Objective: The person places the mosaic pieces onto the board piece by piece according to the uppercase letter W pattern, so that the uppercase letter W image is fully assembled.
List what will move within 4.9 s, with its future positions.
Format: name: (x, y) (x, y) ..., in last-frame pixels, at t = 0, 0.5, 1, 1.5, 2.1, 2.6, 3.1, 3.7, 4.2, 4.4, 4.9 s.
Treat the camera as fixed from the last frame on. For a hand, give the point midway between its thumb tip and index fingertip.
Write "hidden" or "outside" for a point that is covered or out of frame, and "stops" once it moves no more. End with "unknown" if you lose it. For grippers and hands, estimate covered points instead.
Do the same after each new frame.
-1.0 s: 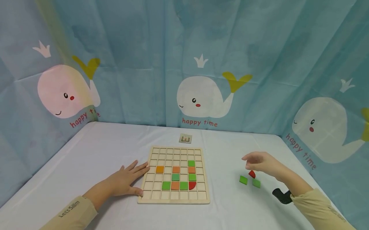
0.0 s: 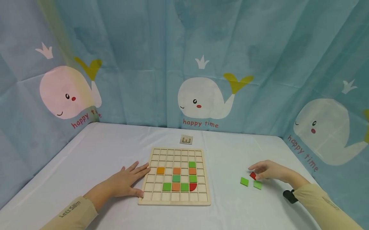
red quarter-circle mosaic piece: (253, 176) (253, 175) (255, 175) (253, 172) (247, 163) (240, 159) (233, 162) (218, 166) (205, 173) (199, 175) (187, 178)
right hand: (250, 177) (250, 179) (253, 179) (250, 175) (244, 165) (236, 161) (229, 165) (215, 169) (201, 177) (194, 178) (181, 183)

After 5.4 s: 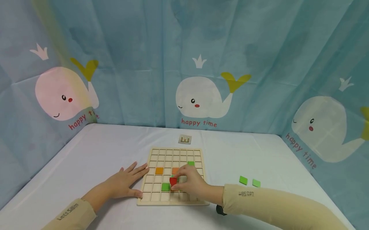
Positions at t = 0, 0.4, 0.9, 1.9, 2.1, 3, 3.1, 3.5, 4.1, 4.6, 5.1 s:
red quarter-circle mosaic piece: (174, 181) (165, 182) (159, 183) (157, 186) stops
right hand: (167, 187) (159, 188) (153, 189) (153, 192) (154, 190) (154, 191) (154, 190) (162, 180) (199, 161) (226, 156) (239, 164)

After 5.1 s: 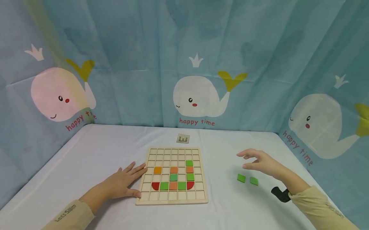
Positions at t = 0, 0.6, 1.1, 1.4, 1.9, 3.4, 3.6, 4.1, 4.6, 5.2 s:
green square mosaic piece: (241, 178) (241, 178) (241, 178) (241, 178) (241, 177) (222, 162) (218, 160) (210, 159) (202, 156) (190, 154)
right hand: (237, 162) (239, 175) (238, 182) (238, 182) (237, 181) (218, 162) (214, 161) (206, 159) (198, 156) (186, 154)

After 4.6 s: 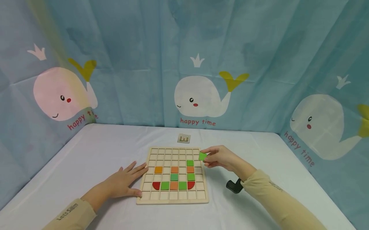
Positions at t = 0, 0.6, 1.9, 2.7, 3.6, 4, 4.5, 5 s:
green square mosaic piece: (202, 156) (191, 154) (170, 157) (161, 162) stops
right hand: (199, 157) (186, 154) (165, 158) (156, 162) (165, 154) (188, 154) (224, 161) (251, 177)

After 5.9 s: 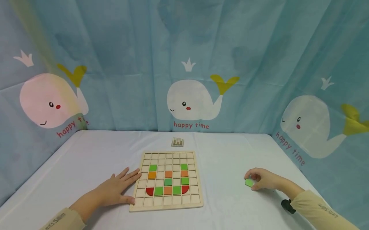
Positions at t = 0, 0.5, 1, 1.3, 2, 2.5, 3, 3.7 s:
green square mosaic piece: (250, 183) (248, 175) (236, 169) (226, 165) (212, 163) (198, 164) (184, 166) hidden
right hand: (246, 187) (244, 179) (234, 169) (224, 165) (208, 164) (195, 165) (180, 167) unknown

